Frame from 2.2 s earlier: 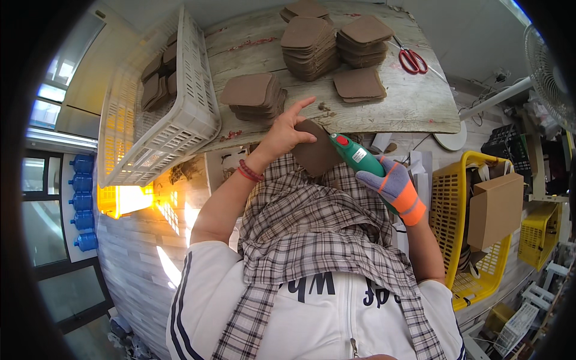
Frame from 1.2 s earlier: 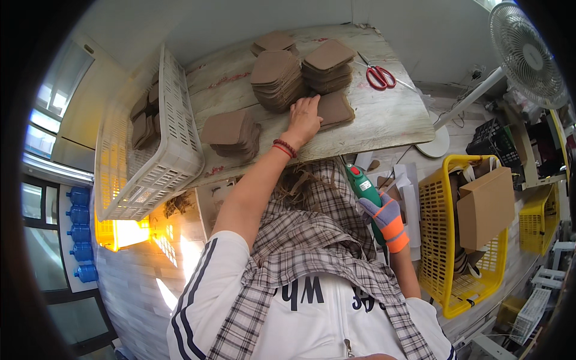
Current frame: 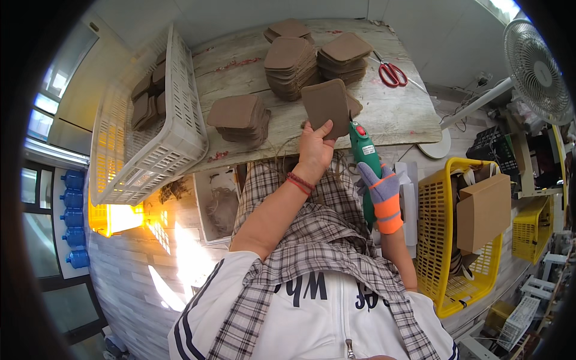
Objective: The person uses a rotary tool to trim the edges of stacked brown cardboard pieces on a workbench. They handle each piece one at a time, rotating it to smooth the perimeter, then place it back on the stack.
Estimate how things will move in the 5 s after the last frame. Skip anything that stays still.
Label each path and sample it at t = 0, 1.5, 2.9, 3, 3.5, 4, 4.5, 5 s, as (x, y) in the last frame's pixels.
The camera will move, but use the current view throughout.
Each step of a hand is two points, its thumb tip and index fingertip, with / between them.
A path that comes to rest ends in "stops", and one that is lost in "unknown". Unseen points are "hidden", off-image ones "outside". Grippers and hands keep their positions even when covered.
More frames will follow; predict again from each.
green electric cutter: (364, 155) (373, 149) (361, 172) (359, 174) (353, 180) (342, 176) (358, 171) (361, 174)
brown cardboard piece: (326, 108) (328, 128) (304, 155) (303, 155) (306, 168) (308, 181) (241, 113) (233, 106)
left hand: (329, 120)/(323, 111) (325, 140)/(324, 126) (298, 147)/(295, 141) (296, 147)/(294, 141) (306, 158)/(305, 151) (308, 172)/(319, 140) (230, 98)/(230, 90) (220, 96)/(218, 89)
right hand: (360, 165)/(363, 166) (370, 162)/(373, 164) (362, 186)/(364, 184) (361, 190)/(364, 186) (354, 195)/(360, 189) (345, 191)/(349, 184) (359, 185)/(360, 181) (361, 188)/(364, 184)

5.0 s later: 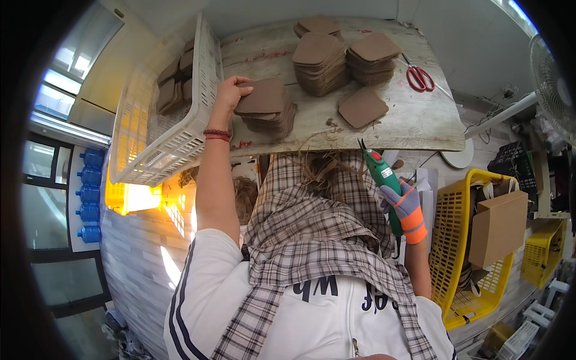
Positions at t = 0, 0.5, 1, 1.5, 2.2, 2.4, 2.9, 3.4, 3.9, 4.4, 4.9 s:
green electric cutter: (383, 175) (397, 175) (393, 164) (384, 154) (401, 142) (401, 143) (402, 147) (394, 172) (384, 169) (376, 182) (368, 181)
brown cardboard piece: (362, 107) (366, 105) (354, 99) (340, 92) (365, 119) (363, 119) (362, 121) (345, 135) (337, 155) (320, 157) (327, 172)
left hand: (248, 86)/(247, 79) (354, 118)/(344, 100) (347, 107)/(338, 105) (346, 105)/(338, 95) (366, 132)/(362, 116) (363, 131)/(359, 117) (360, 134)/(357, 118) (335, 142)/(340, 126) (327, 157)/(334, 143) (315, 146)/(314, 136) (327, 162)/(331, 147)
right hand: (382, 188)/(385, 186) (393, 186)/(396, 187) (388, 176)/(391, 177) (376, 168)/(382, 169) (394, 155)/(398, 158) (394, 157)/(398, 160) (395, 160)/(398, 162) (391, 188)/(397, 182) (381, 184)/(386, 180) (376, 198)/(380, 192) (369, 198)/(374, 191)

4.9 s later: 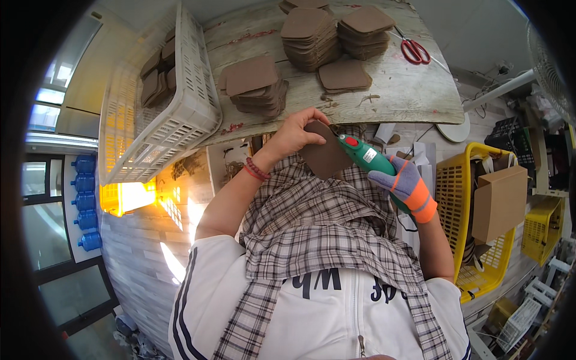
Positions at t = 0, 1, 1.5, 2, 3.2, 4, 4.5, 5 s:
green electric cutter: (368, 157) (359, 152) (377, 146) (384, 151) (382, 136) (397, 124) (394, 148) (383, 146)
brown cardboard piece: (324, 150) (311, 146) (256, 82) (246, 74) stops
brown cardboard piece: (343, 74) (343, 74) (343, 74) (345, 74) (333, 74) (358, 103) (339, 111) (340, 134)
left hand: (323, 140)/(327, 124) (310, 136)/(316, 91) (244, 74)/(238, 57) (328, 81)/(331, 67) (337, 85)/(327, 75) (357, 115)/(353, 96) (327, 120)/(334, 102) (330, 140)/(337, 124)
right hand: (370, 175)/(375, 168) (360, 170)/(365, 161) (376, 162)/(377, 157) (382, 165)/(384, 164) (376, 150)/(381, 148) (392, 138)/(395, 140) (392, 166)/(397, 160) (380, 162)/(385, 156)

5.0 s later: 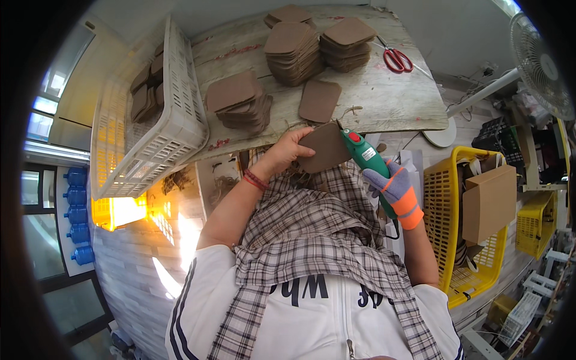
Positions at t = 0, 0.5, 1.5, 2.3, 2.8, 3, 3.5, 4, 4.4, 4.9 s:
green electric cutter: (366, 157) (363, 164) (352, 171) (371, 168) (375, 166) (373, 163) (375, 152) (379, 146) (386, 139) (388, 144)
brown cardboard piece: (323, 148) (302, 143) (312, 167) (232, 87) stops
brown cardboard piece: (320, 100) (320, 100) (320, 100) (320, 100) (328, 99) (330, 98) (327, 85) (341, 97) (350, 110) (343, 116)
left hand: (314, 153)/(322, 137) (297, 136)/(295, 126) (312, 158)/(321, 128) (236, 77)/(229, 63) (322, 112)/(304, 94) (323, 110)/(309, 94) (330, 98)/(324, 86) (343, 110)/(337, 96) (351, 124)/(350, 109) (338, 130)/(338, 114)
right hand: (364, 173)/(370, 166) (364, 179)/(367, 177) (354, 185)/(358, 178) (371, 181)/(373, 179) (373, 179)/(377, 180) (372, 175)/(375, 177) (370, 165)/(375, 165) (374, 161)/(377, 159) (380, 154)/(382, 154) (384, 160)/(387, 157)

